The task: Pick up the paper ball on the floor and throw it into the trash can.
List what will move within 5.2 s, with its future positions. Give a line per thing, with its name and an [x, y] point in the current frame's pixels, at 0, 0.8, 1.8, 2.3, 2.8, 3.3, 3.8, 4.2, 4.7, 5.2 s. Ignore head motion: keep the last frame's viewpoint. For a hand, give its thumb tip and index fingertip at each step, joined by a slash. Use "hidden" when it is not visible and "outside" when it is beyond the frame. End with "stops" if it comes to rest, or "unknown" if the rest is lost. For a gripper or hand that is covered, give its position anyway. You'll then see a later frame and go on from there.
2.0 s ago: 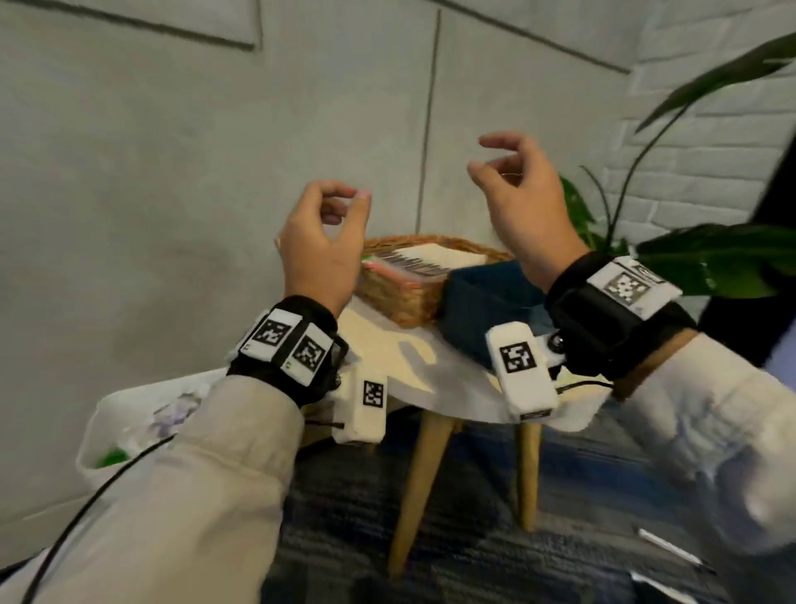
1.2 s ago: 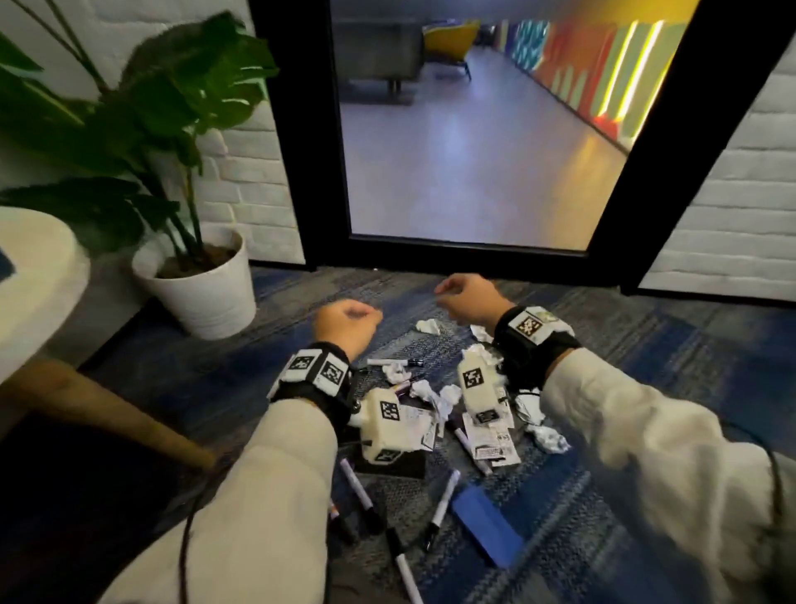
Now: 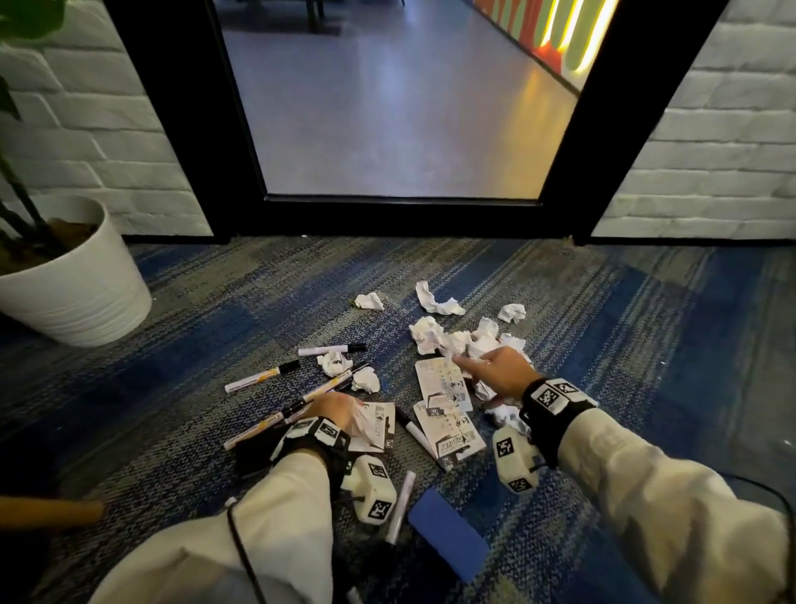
crumpled paper ball: [364, 421] [340, 372] [337, 364] [334, 366] [362, 364] [403, 322] [32, 21] hidden hidden hidden
crumpled paper ball: [366, 380] [368, 378] [340, 363] [348, 373] [379, 369] [415, 336] [192, 80] hidden hidden hidden
crumpled paper ball: [333, 364] [333, 364] [335, 359] [335, 367] [370, 366] [405, 327] [161, 76] hidden hidden hidden
large crumpled paper wad: [489, 391] [487, 379] [488, 376] [487, 374] [483, 367] [480, 351] [365, 118] hidden hidden hidden
crumpled paper ball: [505, 415] [481, 417] [480, 420] [479, 417] [475, 395] [470, 371] [388, 160] hidden hidden hidden
left hand: [342, 399]/[342, 399] [365, 373]/[351, 372] [352, 362]/[337, 357] [349, 364]/[336, 371] [384, 351]/[379, 361] [429, 310]/[420, 319] [171, 26]/[165, 60] unknown
right hand: [457, 355]/[476, 384] [469, 382]/[476, 427] [469, 378]/[474, 424] [479, 367]/[474, 416] [465, 368]/[514, 365] [476, 363]/[482, 371] [357, 123]/[373, 159] unknown

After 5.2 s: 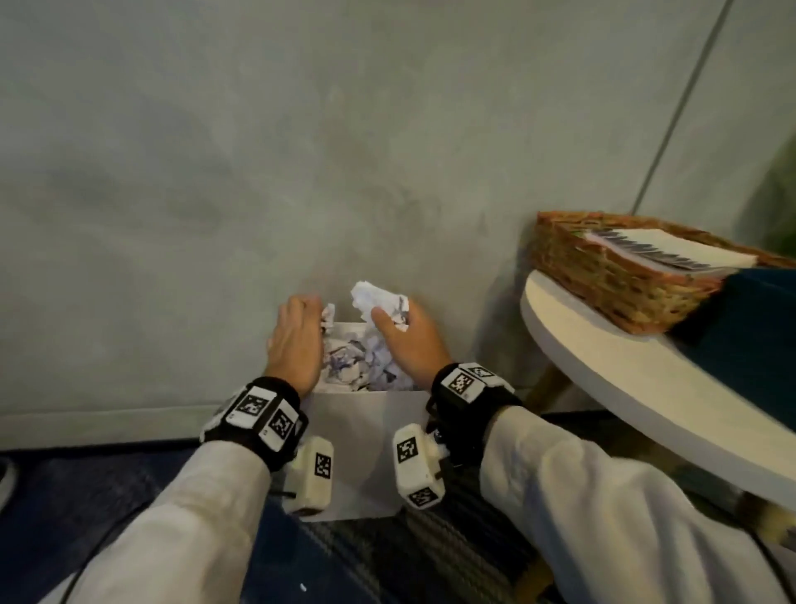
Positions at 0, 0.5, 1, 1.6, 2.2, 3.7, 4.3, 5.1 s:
large crumpled paper wad: [381, 304] [354, 359] hidden hidden hidden hidden hidden hidden
left hand: [314, 304]/[326, 317] [314, 326]/[321, 310] [511, 143]/[497, 133] unknown
right hand: [371, 309]/[376, 303] [383, 326]/[376, 347] [649, 140]/[634, 141] unknown

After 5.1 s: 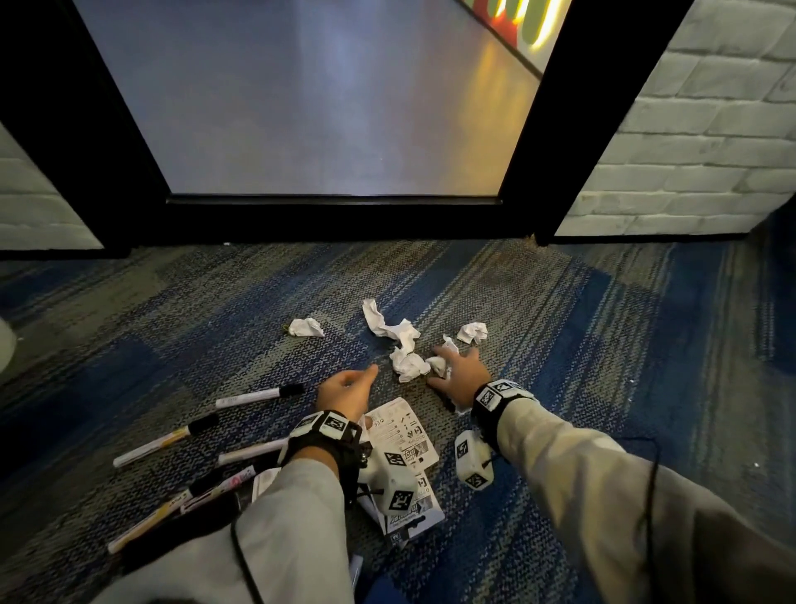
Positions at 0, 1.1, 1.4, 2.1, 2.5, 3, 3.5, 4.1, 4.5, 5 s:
small crumpled paper ball: [306, 328] [306, 328] [306, 328] [306, 328] [306, 328] [306, 328] [308, 324] [307, 347] [235, 302] hidden
long twisted crumpled paper: [388, 325] [388, 325] [388, 325] [385, 344] [386, 358] [311, 380] [309, 347] [322, 366] [258, 332] hidden
small round crumpled paper ball: [471, 333] [471, 333] [471, 333] [471, 333] [471, 333] [449, 349] [417, 370] [416, 369] [390, 340] hidden
crumpled paper ball: [408, 364] [400, 354] [394, 331] [386, 360] [379, 380] hidden hidden hidden hidden hidden
crumpled paper ball: [442, 361] [473, 380] [471, 381] [469, 380] [475, 369] [456, 378] [438, 375] [412, 371] [392, 368] hidden
crumpled paper ball: hidden [469, 408] [470, 410] [467, 409] [473, 402] [462, 389] [445, 388] [422, 387] [403, 386] hidden
left hand: [375, 365]/[372, 377] [409, 366]/[395, 335] [404, 337]/[385, 297] [384, 357]/[379, 362] [383, 345]/[381, 354] [313, 349]/[302, 374] [318, 321]/[303, 305] [333, 337]/[317, 354] [288, 286]/[264, 324] unknown
right hand: [428, 378]/[438, 347] [452, 368]/[461, 385] [453, 371]/[462, 384] [454, 369]/[466, 372] [457, 362]/[466, 352] [427, 352]/[453, 347] [401, 363]/[420, 367] [401, 364]/[420, 363] [363, 327]/[376, 355] unknown

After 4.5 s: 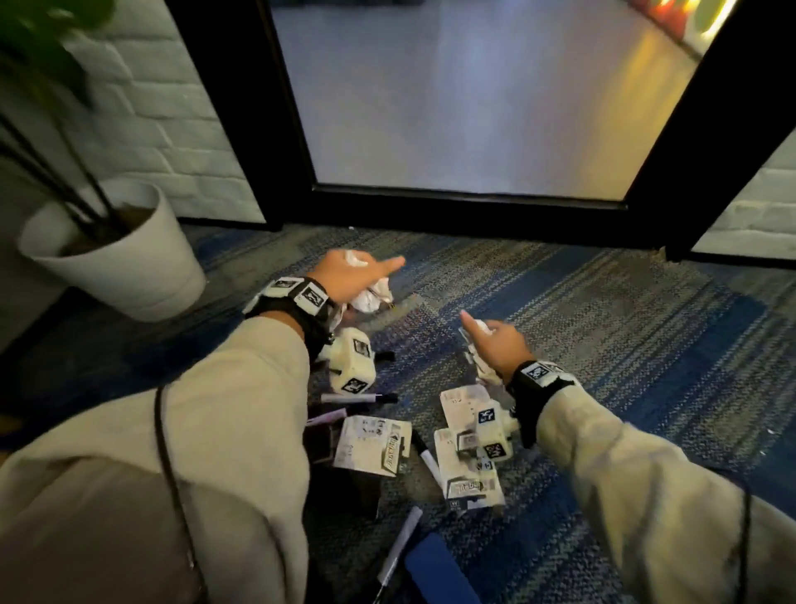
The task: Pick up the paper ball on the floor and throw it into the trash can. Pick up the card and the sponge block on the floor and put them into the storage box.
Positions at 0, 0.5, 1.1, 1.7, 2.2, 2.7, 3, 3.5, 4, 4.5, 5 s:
small round crumpled paper ball: [480, 329] outside hidden hidden hidden hidden hidden hidden hidden hidden hidden
crumpled paper ball: [478, 355] outside hidden hidden hidden hidden hidden hidden hidden hidden hidden
crumpled paper ball: [485, 370] outside hidden hidden hidden hidden hidden hidden hidden hidden hidden
orange and purple pack with black back: [354, 492] [354, 492] [354, 492] [354, 492] [354, 492] [354, 492] [354, 492] [354, 492] [331, 482] [236, 355] [182, 375]

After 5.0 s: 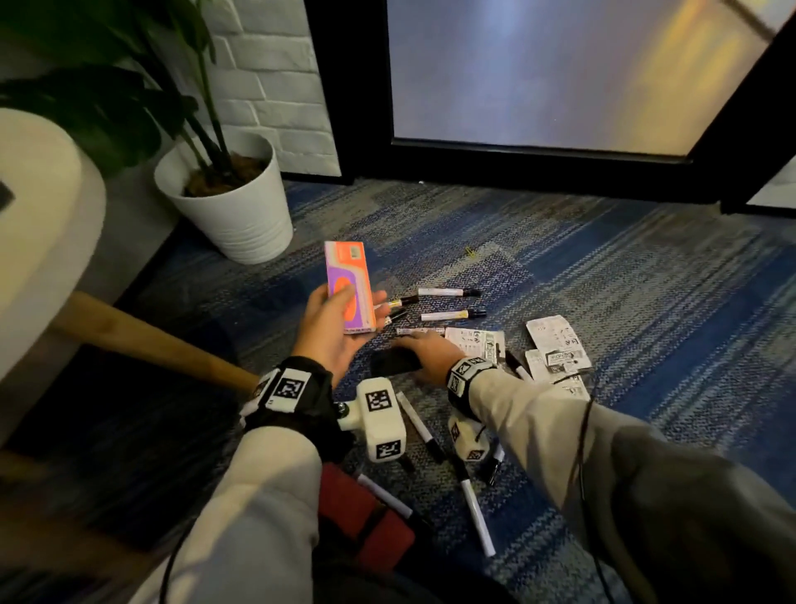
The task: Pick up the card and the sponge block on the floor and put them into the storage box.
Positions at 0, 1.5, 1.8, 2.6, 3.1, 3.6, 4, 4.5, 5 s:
orange and purple pack with black back: [350, 286] [255, 353] [265, 352] [273, 380] [274, 376] [284, 377] [289, 382] [263, 383] [288, 390]
orange and purple pack with black back: [396, 361] [235, 345] [271, 336] [278, 356] [280, 346] [293, 344] [290, 350] [259, 358] [297, 361]
red sponge block: [346, 501] [336, 500] [378, 410] [253, 353] [250, 349] [258, 353] [258, 358] [227, 366] [263, 362]
yellow sponge block: [355, 508] [355, 508] [355, 508] [355, 508] [333, 500] [332, 348] [310, 344] [277, 354] [308, 361]
red sponge block: [387, 540] [387, 540] [387, 540] [387, 540] [387, 540] [387, 540] [387, 540] [387, 540] [372, 529]
left hand: [354, 289]/[354, 283] [263, 349]/[255, 341] [268, 350]/[278, 335] [252, 335]/[282, 337] [245, 334]/[268, 329] [250, 339]/[280, 329] [245, 347]/[278, 337] [211, 347]/[249, 336] [251, 345]/[274, 337]
right hand: [411, 373]/[394, 344] [332, 514]/[349, 476] [373, 413]/[382, 414] [325, 362]/[344, 364] [331, 529]/[359, 486] [339, 347]/[327, 346] [315, 343]/[295, 351] [352, 451]/[347, 446] [390, 532]/[382, 508]

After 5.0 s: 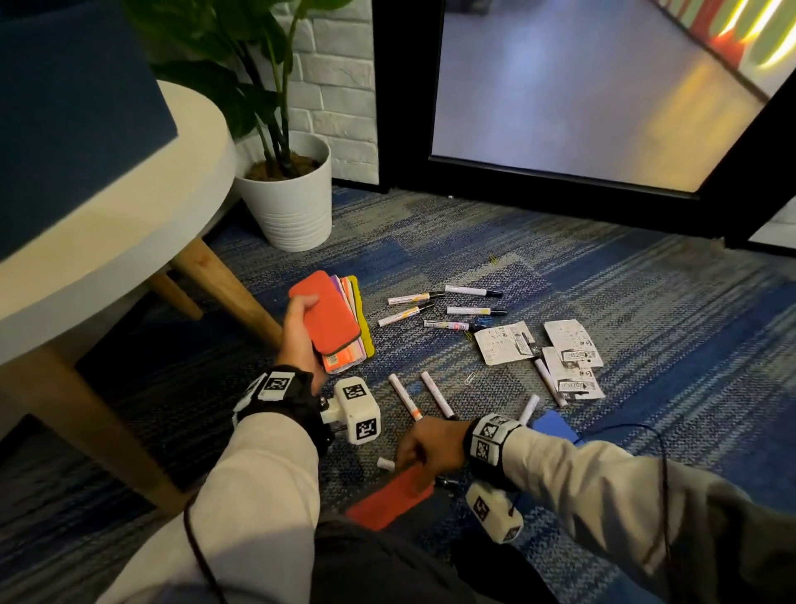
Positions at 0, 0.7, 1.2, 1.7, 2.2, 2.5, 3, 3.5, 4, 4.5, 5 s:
orange and purple pack with black back: [340, 342] [382, 307] [406, 301] [416, 317] [413, 323] [403, 320] [392, 202] outside outside outside outside
orange and purple pack with black back: [350, 318] [391, 281] [416, 278] hidden hidden hidden hidden outside outside outside outside
red sponge block: [325, 311] [363, 276] [389, 268] [402, 280] [398, 287] [382, 286] [340, 148] outside outside outside outside
yellow sponge block: [362, 316] [404, 278] [439, 274] [423, 257] hidden hidden hidden hidden hidden hidden hidden
red sponge block: [391, 497] [415, 276] [442, 278] hidden hidden hidden hidden hidden hidden hidden hidden
blue sponge block: [555, 426] [555, 426] [555, 426] [559, 385] [428, 251] [404, 258] [360, 44] hidden hidden outside outside
left hand: [320, 292]/[331, 296] [359, 260]/[387, 266] [390, 247]/[410, 259] [400, 265]/[415, 268] [399, 244]/[419, 262] [390, 243]/[393, 259] [391, 105]/[356, 103] unknown
right hand: [414, 489]/[406, 470] [427, 293]/[408, 292] [519, 379]/[536, 381] [540, 385]/[561, 387] [432, 256]/[419, 262] [409, 264]/[401, 269] [393, 134]/[382, 126] unknown

